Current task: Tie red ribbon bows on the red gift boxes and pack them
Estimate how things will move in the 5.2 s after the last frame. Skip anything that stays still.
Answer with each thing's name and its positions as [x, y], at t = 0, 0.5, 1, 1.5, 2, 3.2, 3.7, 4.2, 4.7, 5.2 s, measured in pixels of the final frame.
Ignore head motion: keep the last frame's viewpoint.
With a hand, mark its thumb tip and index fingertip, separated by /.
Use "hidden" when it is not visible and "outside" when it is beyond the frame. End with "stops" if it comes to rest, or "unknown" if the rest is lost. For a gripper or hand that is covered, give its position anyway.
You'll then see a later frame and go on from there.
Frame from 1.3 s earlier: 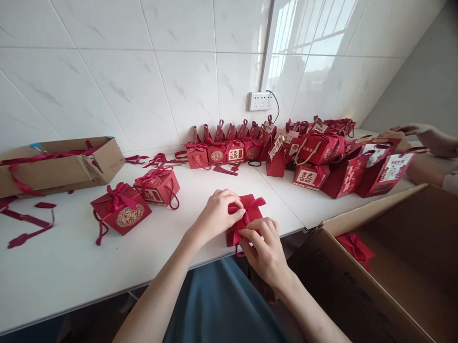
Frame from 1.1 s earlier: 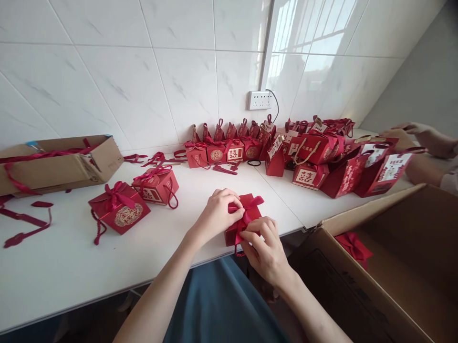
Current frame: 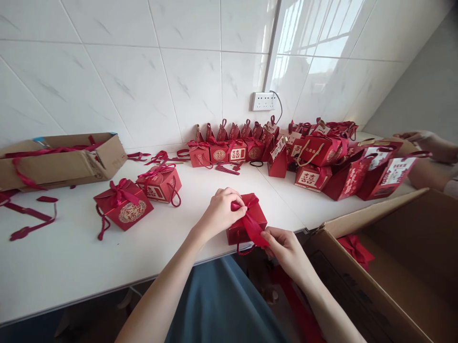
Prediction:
left hand: [244, 207]/[245, 211] [233, 199]/[230, 203] [230, 200]/[226, 209] [224, 202]/[220, 202] [230, 203]/[226, 201] [230, 204]/[225, 214] [227, 209]/[229, 196] [236, 220]/[234, 220] [235, 213]/[229, 213] [232, 213]/[229, 211]
right hand: [259, 230]/[271, 252] [253, 185]/[266, 203] [253, 195]/[259, 205] [259, 196]/[262, 208] [242, 225]/[225, 213] [273, 242]/[271, 193] [249, 243]/[258, 192] [252, 247]/[255, 195] stops

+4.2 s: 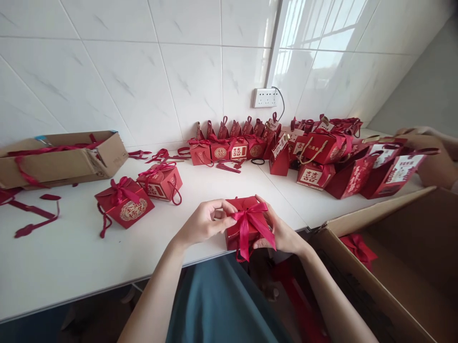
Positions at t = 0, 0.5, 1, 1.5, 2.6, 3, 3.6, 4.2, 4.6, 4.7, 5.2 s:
red gift box with round gold emblem and ribbon bow: [245, 223] [245, 223] [245, 223] [244, 223] [244, 224] [245, 226] [251, 231] [296, 210] [402, 213] [417, 217] [416, 232]
left hand: [237, 220]/[234, 219] [235, 212]/[229, 212] [232, 212]/[229, 210] [233, 203]/[227, 207] [229, 206]/[226, 212] [251, 261]/[258, 257] [256, 273]/[260, 274] [235, 213]/[233, 209] [239, 241]/[254, 218] stops
right hand: [252, 247]/[256, 194] [254, 247]/[257, 194] [254, 248]/[256, 194] [253, 248]/[254, 196] [252, 248]/[255, 197] [249, 240]/[278, 212] [251, 247]/[289, 213] [287, 238]/[345, 204] outside/[404, 192] outside/[427, 192] [384, 254]/outside

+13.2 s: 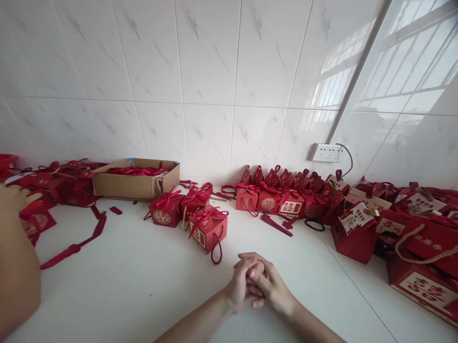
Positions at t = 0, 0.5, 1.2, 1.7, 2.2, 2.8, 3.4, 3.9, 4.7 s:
red gift box with double-happiness label and ribbon: [209, 230] [214, 224] [253, 257] [257, 258] [275, 271] [289, 320] [279, 296] [278, 296] [281, 309]
left hand: [255, 254]/[249, 277] [221, 224]/[217, 222] [244, 236]/[241, 223] [229, 242]/[219, 246] [201, 210]/[192, 223] [223, 197]/[226, 193] [281, 284]/[280, 288] [274, 279]/[278, 283] [279, 291]/[280, 295]
right hand: [248, 268]/[238, 260] [268, 241]/[256, 247] [274, 234]/[277, 251] [292, 228]/[299, 243] [385, 214]/[373, 221] [439, 224]/[437, 265] [294, 286]/[288, 295] [296, 287]/[293, 288] [314, 313]/[320, 319]

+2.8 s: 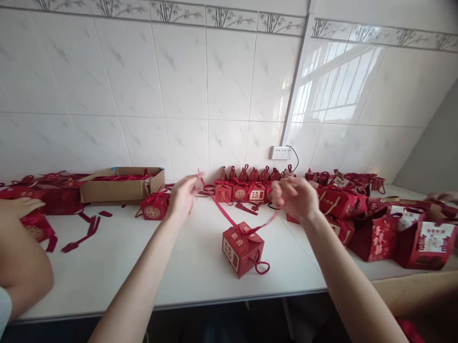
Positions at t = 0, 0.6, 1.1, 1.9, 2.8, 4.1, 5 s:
red gift box with double-happiness label and ribbon: [243, 250] [245, 252] [245, 253] [245, 257] [236, 255] stops
left hand: [197, 180]/[199, 178] [241, 236]/[241, 239] [237, 235]/[239, 237] [239, 238]/[238, 239] [185, 219]/[179, 223] [225, 231]/[214, 239] [201, 205]/[194, 214]
right hand: [283, 176]/[289, 195] [248, 235]/[244, 240] [250, 237]/[248, 237] [255, 242]/[257, 243] [293, 212]/[288, 217] [256, 223]/[266, 232] [287, 201]/[280, 211]

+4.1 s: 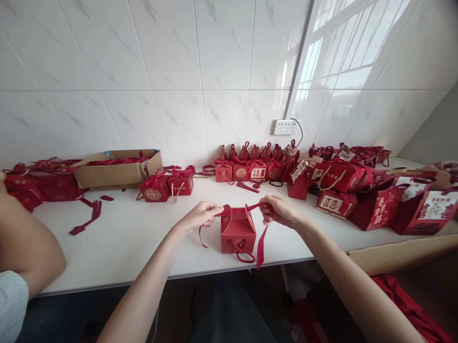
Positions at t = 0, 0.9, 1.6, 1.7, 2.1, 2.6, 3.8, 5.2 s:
left hand: [226, 209]/[215, 217] [199, 185]/[193, 194] [233, 164]/[237, 157] [236, 165]/[239, 161] [246, 166]/[246, 170] [239, 162]/[242, 170] [234, 177]/[244, 181] [222, 217]/[213, 227]
right hand: [258, 201]/[268, 209] [292, 177]/[284, 187] [245, 167]/[249, 167] [246, 165]/[249, 170] [243, 171]/[240, 173] [246, 163]/[248, 168] [247, 175]/[245, 178] [252, 211]/[257, 226]

